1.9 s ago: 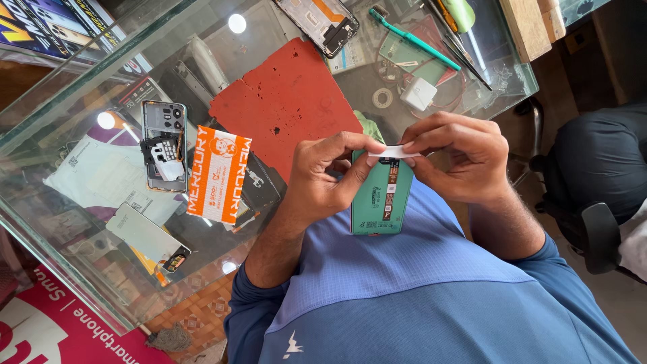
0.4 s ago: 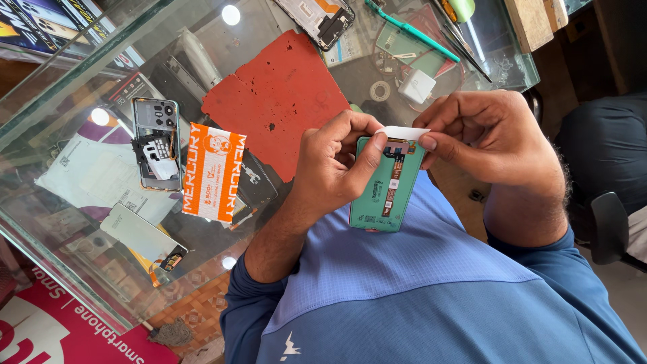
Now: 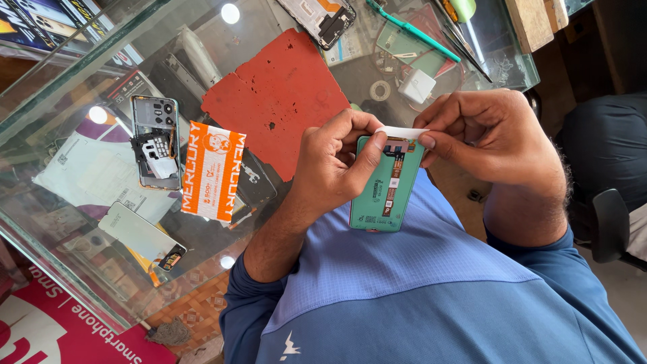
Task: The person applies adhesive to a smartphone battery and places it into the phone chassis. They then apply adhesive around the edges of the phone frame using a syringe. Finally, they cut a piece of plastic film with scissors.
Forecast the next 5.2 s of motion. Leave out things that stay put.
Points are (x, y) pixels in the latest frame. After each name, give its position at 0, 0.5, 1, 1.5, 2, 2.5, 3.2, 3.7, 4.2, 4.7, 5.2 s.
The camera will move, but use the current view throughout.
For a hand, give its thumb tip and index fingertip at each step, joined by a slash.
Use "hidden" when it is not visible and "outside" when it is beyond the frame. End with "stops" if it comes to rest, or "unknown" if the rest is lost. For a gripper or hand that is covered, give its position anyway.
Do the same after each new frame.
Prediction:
left hand: (380, 137)/(380, 134) (375, 135)/(376, 137) (379, 133)/(375, 131) (372, 134)/(369, 130) (371, 131)/(368, 128) (370, 134)/(369, 132) (372, 136)/(371, 133) (373, 142)/(368, 137) (376, 141)/(371, 138) (376, 143)/(370, 138) (373, 139)/(375, 132)

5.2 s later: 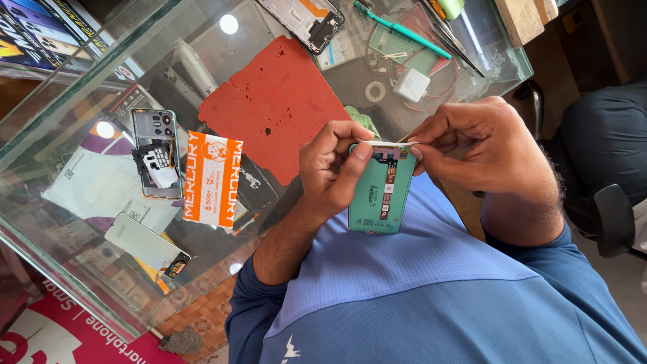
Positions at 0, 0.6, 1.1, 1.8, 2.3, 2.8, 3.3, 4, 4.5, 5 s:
green-backed phone display panel: (380, 188) (380, 188) (375, 190) (374, 192) (375, 188) (374, 189) (370, 187) (372, 182) (364, 182) (368, 175)
white tape strip: (390, 143) (396, 146) (380, 149) (378, 150) (374, 146) (375, 147) (367, 148) hidden hidden hidden
left hand: (364, 145)/(366, 137) (384, 148)/(382, 141) (376, 152)/(375, 143) (368, 160)/(371, 151) (363, 161)/(368, 151) (380, 149)/(380, 139) (358, 155)/(365, 130) (363, 177)/(362, 152) (369, 173)/(357, 160) (375, 177)/(361, 150)
right hand: (417, 152)/(417, 149) (415, 155)/(414, 147) (394, 156)/(396, 146) (398, 156)/(398, 149) (403, 152)/(393, 146) (404, 162)/(394, 155) (398, 156)/(405, 111) (380, 164)/(382, 146) (385, 161)/(381, 152) (406, 153)/(396, 148)

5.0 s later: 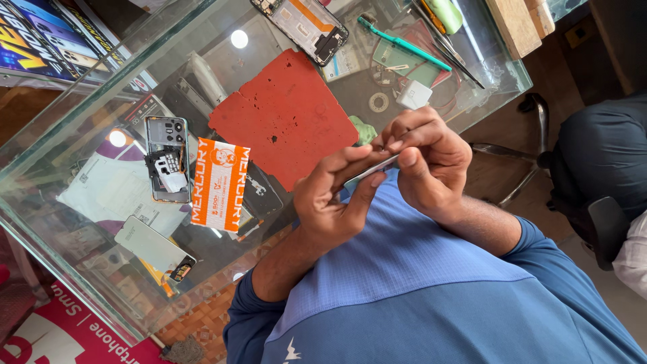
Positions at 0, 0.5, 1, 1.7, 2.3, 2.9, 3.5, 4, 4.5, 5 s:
green-backed phone display panel: (370, 175) (382, 168) (383, 175) (397, 169) (340, 175) (311, 170) (237, 184) (242, 191) stops
black and silver phone chassis: (301, 22) (301, 22) (301, 22) (301, 22) (301, 22) (301, 22) (314, 36) (330, 53) (348, 112) (306, 133)
left hand: (377, 178)/(364, 152) (378, 168)/(381, 148) (373, 170)/(378, 153) (371, 170)/(385, 148) (347, 161)/(342, 163) (317, 200)/(267, 176) (268, 192)/(224, 181) (285, 144)/(246, 124) (310, 119)/(282, 93) (294, 109)/(287, 97)
right hand: (407, 156)/(397, 151) (385, 160)/(396, 143) (384, 165)/(399, 162) (387, 167)/(392, 167) (353, 171)/(351, 162) (349, 134)/(341, 132) (323, 74)/(339, 27) (348, 96)/(363, 56) (383, 138)/(374, 123) (369, 130)/(366, 121)

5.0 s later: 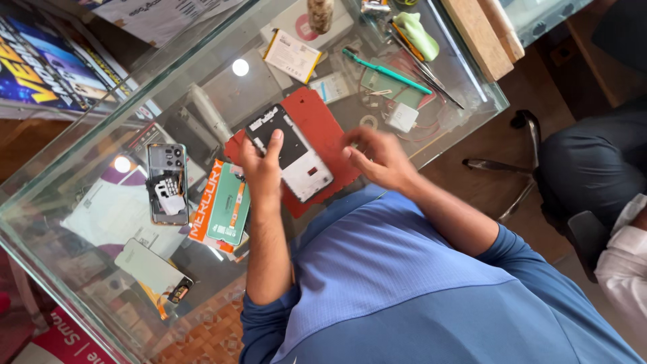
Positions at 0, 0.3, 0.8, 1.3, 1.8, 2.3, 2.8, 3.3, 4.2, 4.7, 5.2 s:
black and silver phone chassis: (290, 154) (295, 161) (299, 164) (301, 167) (290, 150) stops
yellow and black glue tube: (375, 5) (375, 5) (375, 5) (373, 20) (370, 157) (350, 161) (352, 162) (329, 146) (366, 131) (372, 136) (399, 115)
small white glue cap: hidden hidden hidden hidden (371, 194) (345, 190) (345, 167) (344, 145) (351, 154) (350, 145) (321, 109)
left hand: (279, 132)/(272, 122) (284, 140)/(279, 138) (286, 143)/(283, 140) (289, 143)/(269, 133) (352, 153)/(351, 130) (346, 137)/(349, 137) (346, 139)/(347, 142) (334, 136)/(324, 117) (352, 153)/(349, 136) (350, 145)/(343, 146) (324, 97)/(317, 123)
right hand: (349, 149)/(346, 141) (406, 83)/(414, 72) outside (394, 35)/(383, 20) (376, 136)/(368, 124) (356, 147)/(354, 144) (352, 153)/(351, 148) (392, 116)/(394, 84) (375, 121)/(381, 118) (371, 139)/(357, 133) (405, 120)/(394, 102)

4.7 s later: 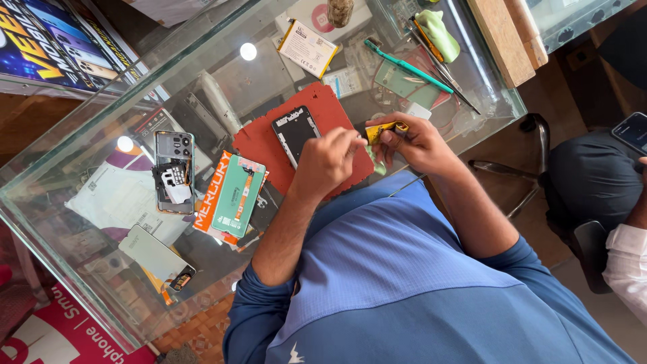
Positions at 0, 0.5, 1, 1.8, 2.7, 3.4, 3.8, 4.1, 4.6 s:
black and silver phone chassis: (301, 142) (301, 142) (301, 142) (291, 156) (293, 154) (294, 153) (296, 154) stops
yellow and black glue tube: (383, 131) (414, 112) (408, 125) (311, 115) stops
small white glue cap: (361, 141) (333, 100) (339, 98) (349, 94) stops
left hand: (362, 141)/(354, 140) (337, 88)/(328, 115) (327, 109)/(289, 93) (286, 130)/(281, 128) (288, 131)/(284, 126) stops
right hand: (383, 135)/(369, 128) (419, 117)/(410, 99) (410, 129)/(396, 113) (315, 121)/(314, 107) (312, 120)/(312, 107) (315, 121)/(315, 108) stops

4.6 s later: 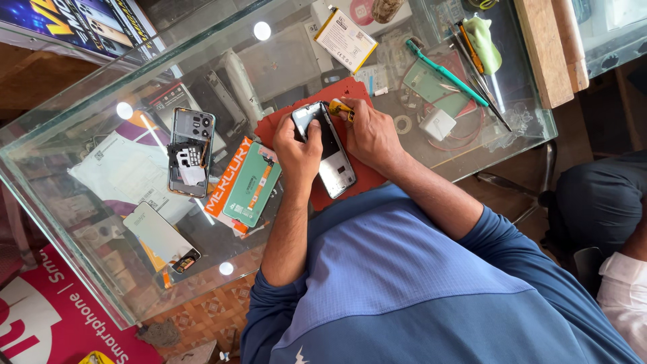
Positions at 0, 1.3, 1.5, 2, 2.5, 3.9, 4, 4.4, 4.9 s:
yellow and black glue tube: (341, 109) (359, 117) (356, 116) (347, 114) (341, 106) (343, 105) (343, 105) (346, 108) (347, 111)
left hand: (315, 121)/(312, 117) (316, 115)/(307, 85) (312, 111)/(303, 81) (309, 122)/(302, 95) (308, 120)/(307, 93) (311, 115)/(309, 87) stops

